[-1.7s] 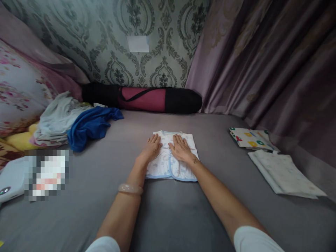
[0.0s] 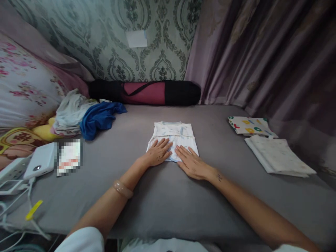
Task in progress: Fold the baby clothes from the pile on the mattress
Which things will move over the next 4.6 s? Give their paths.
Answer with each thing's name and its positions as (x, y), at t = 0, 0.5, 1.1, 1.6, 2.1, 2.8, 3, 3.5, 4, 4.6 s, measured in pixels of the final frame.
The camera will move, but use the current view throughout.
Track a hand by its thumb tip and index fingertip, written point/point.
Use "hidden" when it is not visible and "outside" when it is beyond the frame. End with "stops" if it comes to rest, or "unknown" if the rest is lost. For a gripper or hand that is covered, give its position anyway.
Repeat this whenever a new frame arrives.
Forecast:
white baby top with blue trim: (173, 141) (173, 141) (173, 141) (173, 143) (173, 142) (175, 152) (175, 148) (176, 141) stops
left hand: (171, 153)/(172, 144) (163, 167)/(169, 158) (142, 162)/(153, 154) (142, 162)/(154, 157) (147, 155)/(155, 153) (144, 165)/(153, 165) (148, 153)/(152, 153) (153, 133)/(156, 133) (154, 130)/(156, 130) (149, 128)/(151, 132)
right hand: (179, 163)/(174, 151) (192, 189)/(180, 184) (203, 172)/(203, 176) (204, 161)/(193, 157) (199, 156)/(191, 153) (207, 166)/(197, 164) (205, 158)/(201, 161) (196, 133)/(195, 138) (194, 130)/(193, 132) (198, 132)/(196, 135)

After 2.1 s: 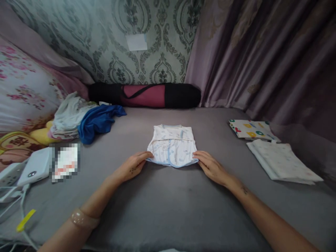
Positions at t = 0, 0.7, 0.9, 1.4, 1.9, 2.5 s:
white baby top with blue trim: (173, 146) (175, 157) (175, 152) (176, 144) stops
left hand: (145, 160)/(154, 158) (142, 172)/(152, 171) (147, 159)/(151, 159) (153, 136)/(156, 137) (154, 133)/(156, 134) (149, 131)/(150, 136)
right hand: (199, 161)/(191, 159) (207, 173)/(198, 170) (206, 164)/(201, 167) (196, 137)/(195, 142) (194, 134)/(193, 136) (198, 136)/(196, 139)

